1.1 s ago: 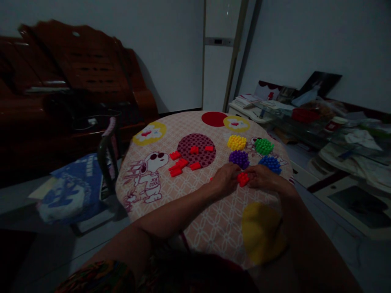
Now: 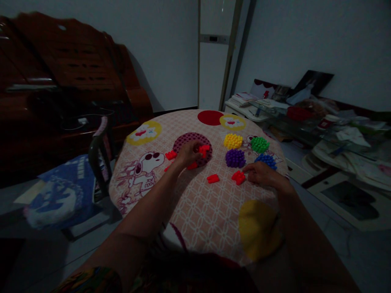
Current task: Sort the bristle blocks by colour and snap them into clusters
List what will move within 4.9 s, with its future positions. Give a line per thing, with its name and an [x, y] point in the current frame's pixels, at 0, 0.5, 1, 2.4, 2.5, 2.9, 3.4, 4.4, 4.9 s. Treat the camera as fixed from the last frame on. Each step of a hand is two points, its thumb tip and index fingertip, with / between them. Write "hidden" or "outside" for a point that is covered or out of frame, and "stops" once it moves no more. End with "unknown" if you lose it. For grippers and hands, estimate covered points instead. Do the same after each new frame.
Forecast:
red bristle block: [204, 150] [225, 174] [228, 178] hidden hidden hidden hidden hidden hidden
long red bristle block: [171, 170] [171, 170] [171, 170] [171, 170] [171, 170] [170, 167] [224, 177] [235, 182] [236, 182]
left hand: [201, 156]/[203, 147] [226, 180]/[227, 175] [229, 186]/[229, 180] [220, 168]/[220, 157] [203, 161]/[202, 154] [173, 167]/[172, 161] [220, 174]/[225, 174] [230, 185]/[233, 176] [205, 161]/[204, 158]

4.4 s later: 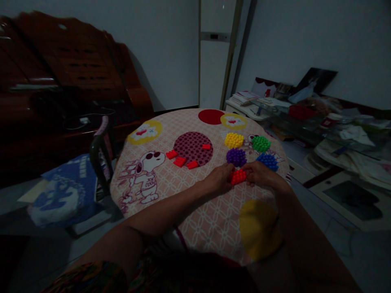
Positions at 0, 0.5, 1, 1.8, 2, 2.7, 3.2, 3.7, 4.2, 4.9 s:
red bristle block cluster: [239, 176] [237, 176] [237, 176] [238, 176] [237, 177] [237, 176] [237, 176] [242, 177] [246, 180] [237, 178]
red bristle block: [206, 146] [206, 146] [207, 149] [232, 170] [232, 170] hidden hidden hidden hidden hidden
red bristle block: [171, 154] [171, 154] [171, 154] [171, 154] [171, 154] [171, 154] [175, 151] [237, 174] hidden hidden
left hand: [231, 185]/[234, 176] [206, 161]/[205, 157] [208, 154]/[212, 149] [229, 173]/[236, 170] [229, 173]/[236, 170] [197, 154]/[201, 151] [175, 156]/[173, 152] [238, 176]/[238, 176] [247, 185]/[247, 180] [204, 153]/[204, 153]

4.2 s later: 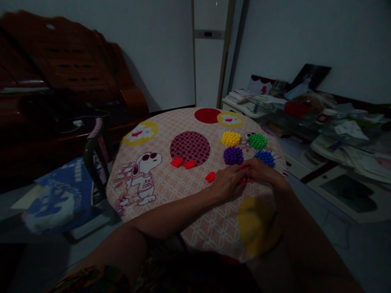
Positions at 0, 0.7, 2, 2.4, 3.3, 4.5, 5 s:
red bristle block cluster: [243, 178] [235, 176] stops
red bristle block: [210, 177] [210, 177] [226, 170] [226, 170] hidden hidden hidden
red bristle block: [189, 164] [189, 164] [189, 164] [189, 164] [208, 164] [224, 174] [225, 174]
left hand: [245, 182]/[245, 178] [201, 152]/[201, 153] [223, 173]/[227, 168] [222, 174]/[227, 170] [208, 169]/[210, 165] [222, 178]/[222, 170] [180, 163]/[174, 160]

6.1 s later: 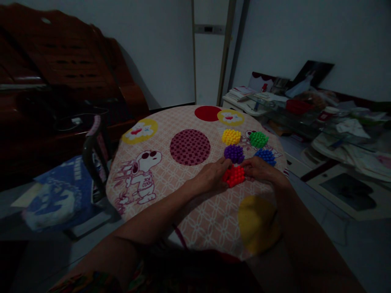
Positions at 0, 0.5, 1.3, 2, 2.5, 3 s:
left hand: [227, 184]/[231, 170] [228, 186]/[232, 166] [227, 187]/[230, 166] [229, 190]/[232, 167] [228, 191]/[233, 166] [220, 159]/[217, 160]
right hand: [245, 174]/[239, 173] [245, 175]/[239, 174] [246, 177]/[240, 175] [246, 177]/[239, 175] [246, 177]/[238, 175] [263, 170]/[261, 168]

